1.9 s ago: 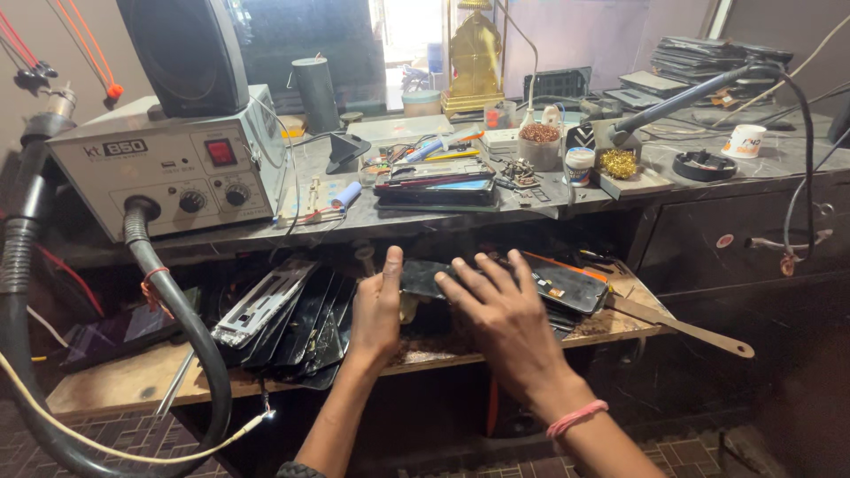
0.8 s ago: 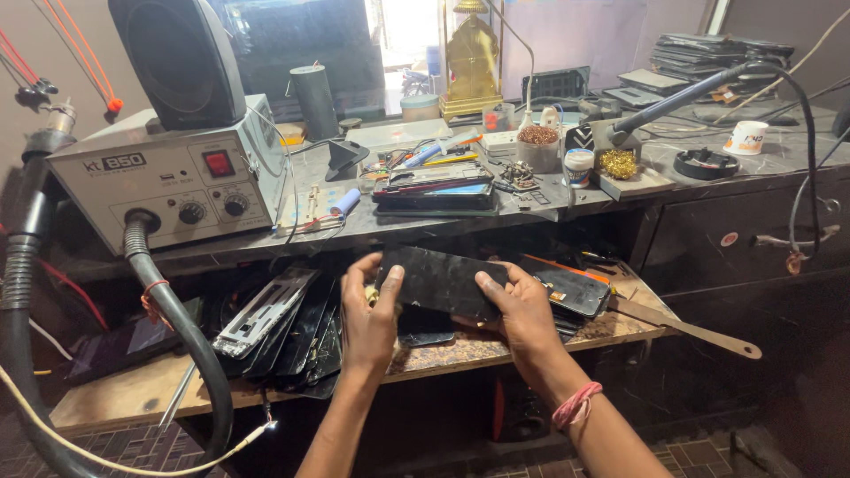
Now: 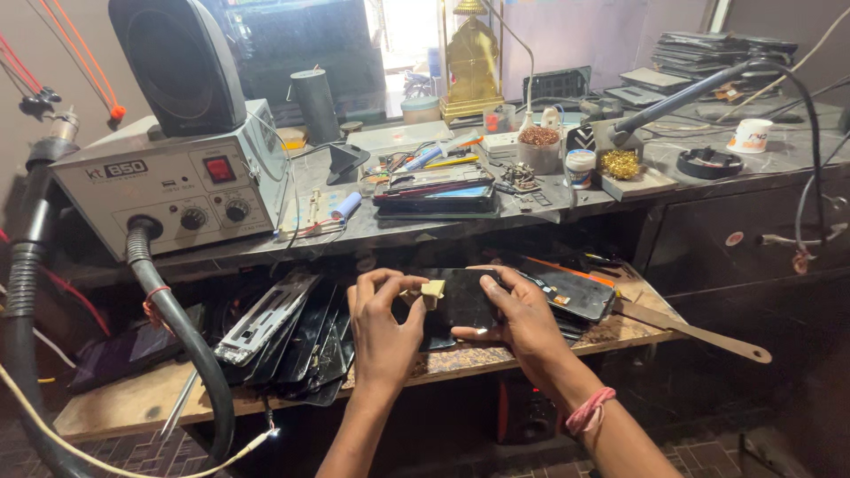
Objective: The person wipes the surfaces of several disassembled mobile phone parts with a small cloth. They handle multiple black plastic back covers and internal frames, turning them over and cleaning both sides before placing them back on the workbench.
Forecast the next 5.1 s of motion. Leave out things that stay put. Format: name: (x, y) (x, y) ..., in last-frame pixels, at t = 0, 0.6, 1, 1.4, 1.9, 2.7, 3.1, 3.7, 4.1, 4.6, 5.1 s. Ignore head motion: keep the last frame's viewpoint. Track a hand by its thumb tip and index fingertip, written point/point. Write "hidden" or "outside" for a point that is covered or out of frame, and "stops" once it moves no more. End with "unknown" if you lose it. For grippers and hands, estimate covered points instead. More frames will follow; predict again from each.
small yellow cloth: (430, 291) (451, 270) (442, 264) (445, 262) (453, 263) (442, 266) (475, 290) (405, 277) (452, 270) (405, 273) (418, 265)
black phone screen with copper back: (458, 297) (472, 295) (475, 288) (475, 288) (482, 286) (473, 288) (433, 288) (458, 281) (425, 291) (458, 293) (452, 297)
left hand: (426, 300)/(421, 287) (453, 325)/(462, 276) (463, 317)/(455, 271) (473, 320)/(457, 266) (473, 328)/(468, 274) (472, 326)/(456, 277) (480, 363)/(491, 318) (447, 314)/(418, 281) (486, 360)/(473, 294) (443, 308)/(420, 274) (408, 291)/(418, 263)
right hand: (486, 277)/(466, 278) (495, 273)/(473, 270) (504, 270)/(480, 266) (503, 270)/(480, 265) (501, 268)/(477, 266) (500, 268)/(476, 267) (501, 272)/(476, 280) (510, 269)/(479, 270) (497, 275)/(470, 278) (498, 273)/(471, 279) (482, 286)/(472, 288)

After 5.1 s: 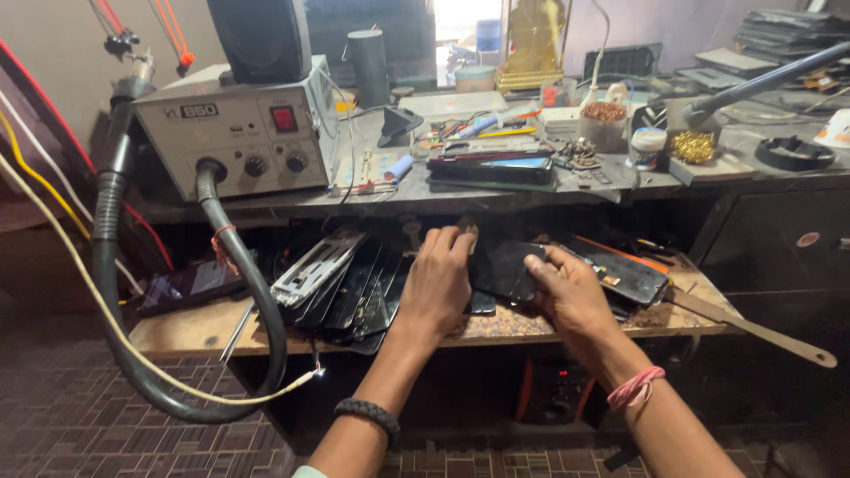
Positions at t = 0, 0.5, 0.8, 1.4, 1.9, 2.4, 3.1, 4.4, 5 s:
small yellow cloth: (469, 232) (499, 250) (465, 252) (508, 278) (473, 269) (468, 244) (460, 238) (451, 246) (461, 250)
black phone screen with copper back: (499, 268) (517, 268) (496, 261) (524, 260) (500, 259) (505, 255) (503, 240) (491, 245) (497, 244)
left hand: (456, 258)/(470, 230) (496, 270)/(508, 248) (457, 254)/(456, 246) (508, 292)/(516, 276) (465, 254)/(468, 247) (463, 267)/(472, 242) (455, 246)/(456, 229) (450, 252)/(449, 242) (467, 260)/(466, 251)
right hand: (532, 260)/(521, 262) (537, 246)/(518, 247) (540, 241)/(524, 246) (535, 249)/(520, 243) (543, 247)/(526, 239) (552, 248)/(535, 235) (564, 225)/(526, 229) (547, 250)/(529, 260) (553, 246)/(535, 259)

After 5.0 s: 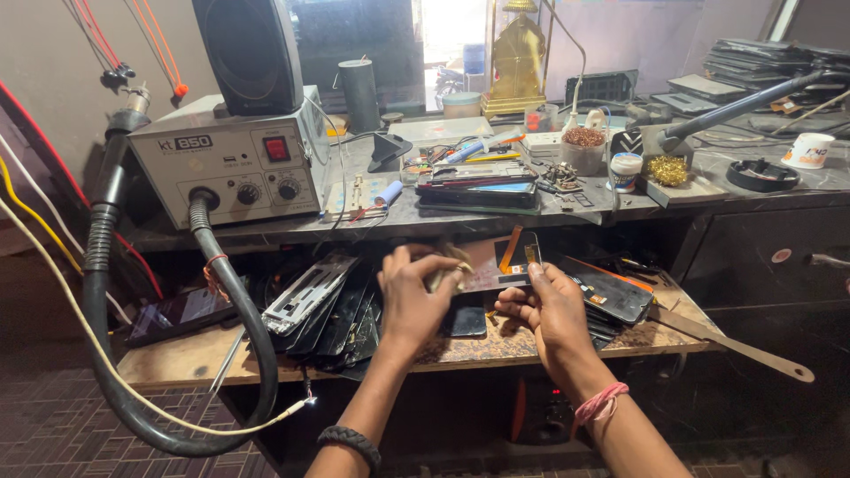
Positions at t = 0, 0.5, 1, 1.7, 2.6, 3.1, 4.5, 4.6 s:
small yellow cloth: (449, 270) (434, 268) (440, 268) (432, 260) (447, 280) (447, 278) (435, 275) (434, 276)
black phone screen with copper back: (483, 263) (489, 260) (491, 258) (484, 286) (468, 308) (476, 320) stops
black phone screen with silver back: (610, 292) (610, 292) (610, 292) (610, 292) (610, 292) (597, 288) (484, 263) (486, 270)
left hand: (455, 279)/(454, 270) (435, 258)/(423, 242) (451, 263)/(437, 237) (415, 281)/(429, 262) (432, 293)/(455, 274) (424, 277)/(443, 260) (425, 261)/(405, 246) (421, 256)/(406, 245)
right hand: (537, 265)/(520, 277) (545, 261)/(529, 268) (543, 260)/(529, 267) (541, 252)/(513, 260) (475, 300)/(469, 278) (522, 295)/(570, 257) (531, 265)/(515, 261) (531, 264)/(514, 259)

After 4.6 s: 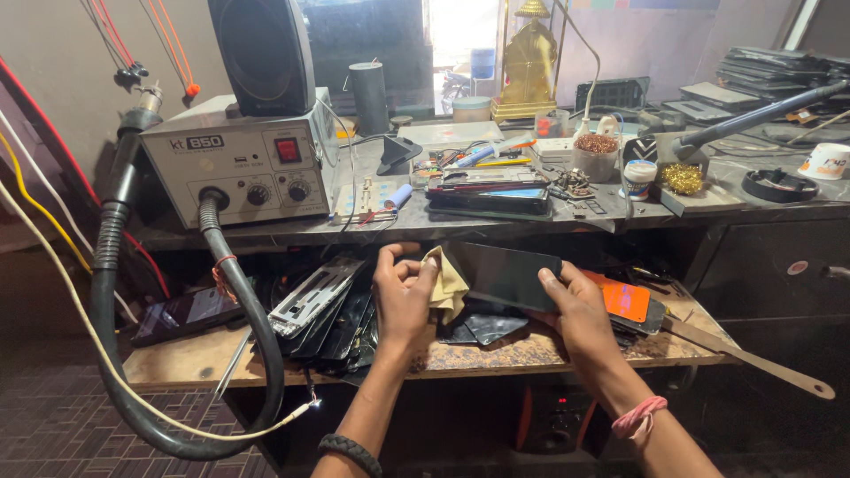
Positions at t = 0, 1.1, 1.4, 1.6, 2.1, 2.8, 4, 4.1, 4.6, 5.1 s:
small yellow cloth: (445, 281) (501, 297) (471, 281) (452, 279) (484, 283) (481, 282) (530, 286) (528, 289) (521, 286) (525, 306)
black phone screen with silver back: (501, 276) (522, 293) (501, 293) (495, 292) (516, 294) (517, 287) (493, 277) (491, 276) (486, 278) (498, 277)
left hand: (433, 261)/(417, 249) (501, 313)/(499, 283) (467, 280)/(460, 275) (448, 277)/(446, 269) (491, 300)/(486, 293) (484, 298)/(490, 287) (506, 326)/(538, 301) (503, 333)/(534, 313) (505, 323)/(526, 286) (504, 329)/(519, 323)
right hand: (545, 271)/(527, 265) (542, 279)/(520, 271) (540, 281)/(521, 272) (540, 281)/(522, 271) (549, 277)/(529, 270) (561, 275)/(539, 262) (556, 267)/(520, 274) (552, 270)/(517, 279) (554, 265)/(522, 262) (556, 261)/(518, 259)

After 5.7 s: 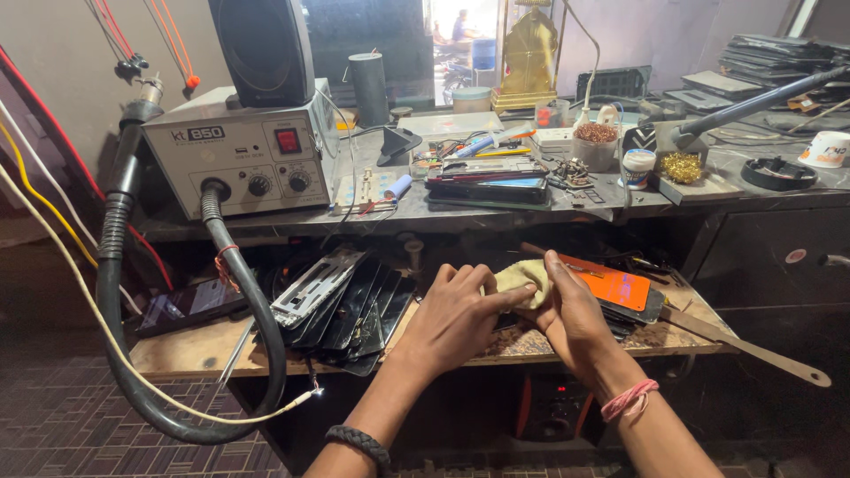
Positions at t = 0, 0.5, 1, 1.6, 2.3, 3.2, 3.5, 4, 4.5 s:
small yellow cloth: (525, 283) (464, 260) (481, 258) (449, 247) (452, 273) (434, 276) (442, 280) (464, 266) (445, 266)
black phone screen with silver back: (491, 267) (502, 278) (509, 274) (505, 270) (509, 268) (484, 263) (470, 266) (492, 253) (501, 258)
left hand: (490, 307)/(535, 291) (468, 281)/(459, 278) (462, 273)/(479, 257) (445, 257)/(437, 247) (450, 252)/(447, 273) (431, 240)/(444, 257) (437, 242)/(452, 262) (471, 275)/(478, 252) (452, 250)/(457, 251)
right hand: (554, 253)/(523, 258) (533, 269)/(520, 260) (558, 259)/(530, 255) (567, 259)/(544, 251) (576, 256)/(551, 248) (506, 286)/(537, 231) (500, 297)/(502, 242) (506, 278)/(497, 256) (505, 285)/(504, 288)

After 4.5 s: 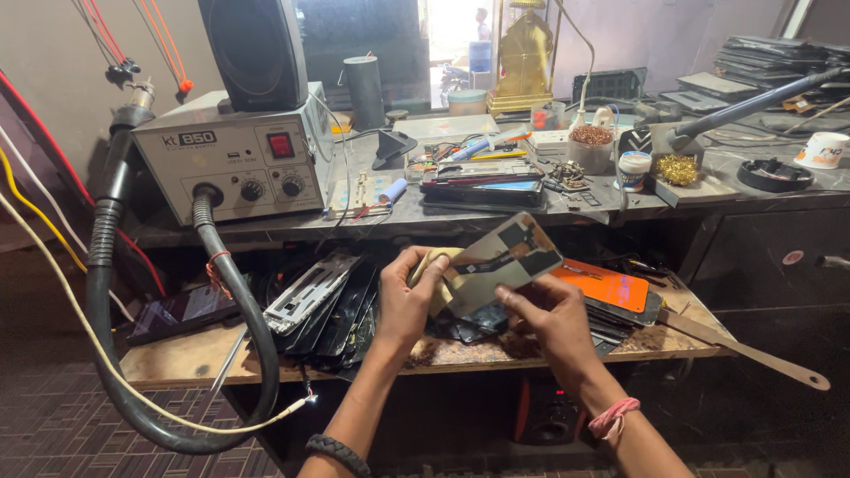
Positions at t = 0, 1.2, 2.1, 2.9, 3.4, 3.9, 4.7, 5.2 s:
small yellow cloth: (438, 272) (476, 257) (454, 273) (453, 278) (445, 302) (431, 287) (459, 300) (445, 296)
black phone screen with silver back: (494, 264) (523, 260) (514, 258) (516, 259) (482, 294) (479, 302) (487, 316) (487, 316)
phone screen with orange and blue film: (602, 285) (602, 285) (602, 285) (602, 285) (602, 285) (602, 285) (602, 285) (540, 286)
left hand: (445, 257)/(450, 257) (479, 310)/(479, 263) (454, 283)/(438, 253) (441, 276)/(440, 264) (433, 264)/(447, 280) (458, 277)/(444, 273) (496, 310)/(475, 298) (477, 291)/(468, 281)
right hand: (498, 292)/(498, 294) (525, 280)/(515, 276) (525, 280)/(513, 285) (542, 276)/(526, 278) (515, 303)/(488, 267) (504, 315)/(484, 282) (514, 290)/(519, 268) (513, 299)/(513, 278)

